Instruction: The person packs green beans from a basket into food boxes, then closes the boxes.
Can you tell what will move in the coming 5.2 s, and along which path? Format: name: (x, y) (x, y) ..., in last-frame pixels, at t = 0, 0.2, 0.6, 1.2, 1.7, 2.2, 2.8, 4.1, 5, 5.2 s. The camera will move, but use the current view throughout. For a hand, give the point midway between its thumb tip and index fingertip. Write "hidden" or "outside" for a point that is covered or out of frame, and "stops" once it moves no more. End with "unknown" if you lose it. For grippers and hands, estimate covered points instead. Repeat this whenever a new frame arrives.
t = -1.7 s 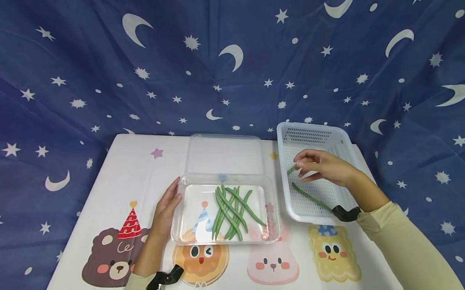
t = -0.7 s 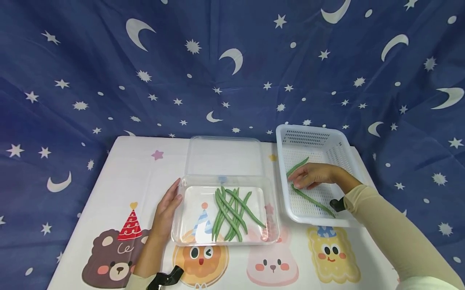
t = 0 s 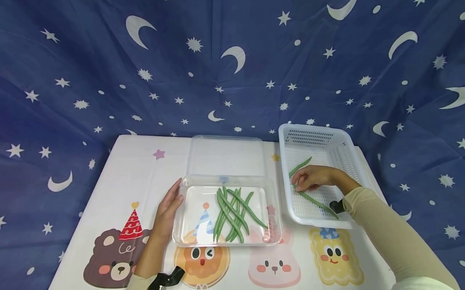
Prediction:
long green bean: (315, 202) (315, 202) (315, 208) (316, 208) (309, 197) (314, 179) (304, 180) (284, 195) (276, 196) (275, 195)
right hand: (295, 188) (296, 188) (296, 191) (295, 198) (298, 179) (308, 157) (297, 159) (275, 179) (268, 178) (267, 177)

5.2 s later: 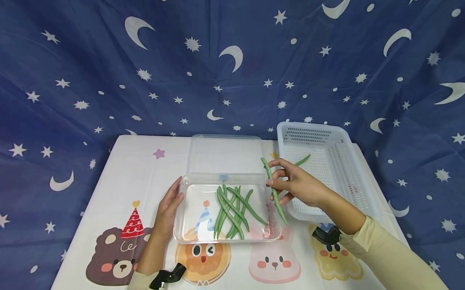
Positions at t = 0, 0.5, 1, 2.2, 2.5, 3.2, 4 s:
long green bean: (274, 192) (272, 192) (271, 194) (243, 207) stops
right hand: (266, 174) (264, 175) (262, 175) (266, 171) (276, 158) (300, 147) (305, 152)

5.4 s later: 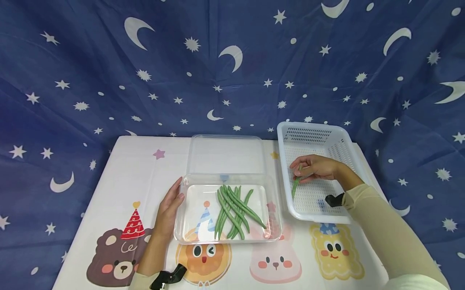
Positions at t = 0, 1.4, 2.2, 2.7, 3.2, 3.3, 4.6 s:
long green bean: (296, 180) (297, 172) (291, 182) (279, 185) (274, 185) (273, 185) (245, 216)
right hand: (293, 171) (289, 156) (279, 164) (269, 170) (264, 167) (263, 167) (255, 177)

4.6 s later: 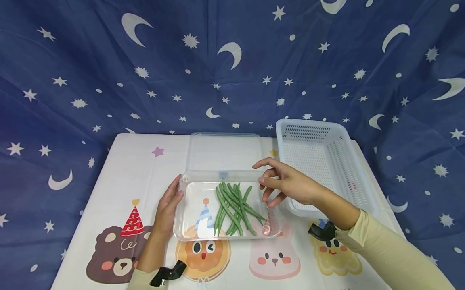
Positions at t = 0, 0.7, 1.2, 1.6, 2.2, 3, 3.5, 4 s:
translucent plastic box lid: (225, 156) (225, 156) (225, 156) (225, 156) (225, 156) (227, 155) (224, 150) (221, 145)
left hand: (181, 183) (181, 183) (176, 180) (180, 161) (196, 143) (196, 143) (190, 139) (182, 137)
right hand: (255, 174) (253, 174) (265, 139) (257, 129) (250, 135) (250, 141) (251, 138) (256, 132)

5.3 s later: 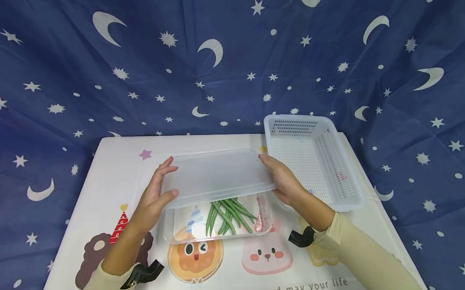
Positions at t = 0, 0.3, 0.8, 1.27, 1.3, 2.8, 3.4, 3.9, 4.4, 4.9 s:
translucent plastic box lid: (217, 176) (213, 187) (213, 204) (216, 199) (216, 199) (216, 191) stops
left hand: (175, 178) (181, 203) (184, 231) (188, 224) (188, 224) (188, 210) (196, 211) (211, 211) (208, 207) (196, 178)
right hand: (260, 156) (248, 181) (250, 214) (250, 210) (249, 209) (245, 206) (241, 206) (230, 202) (229, 202) (229, 179)

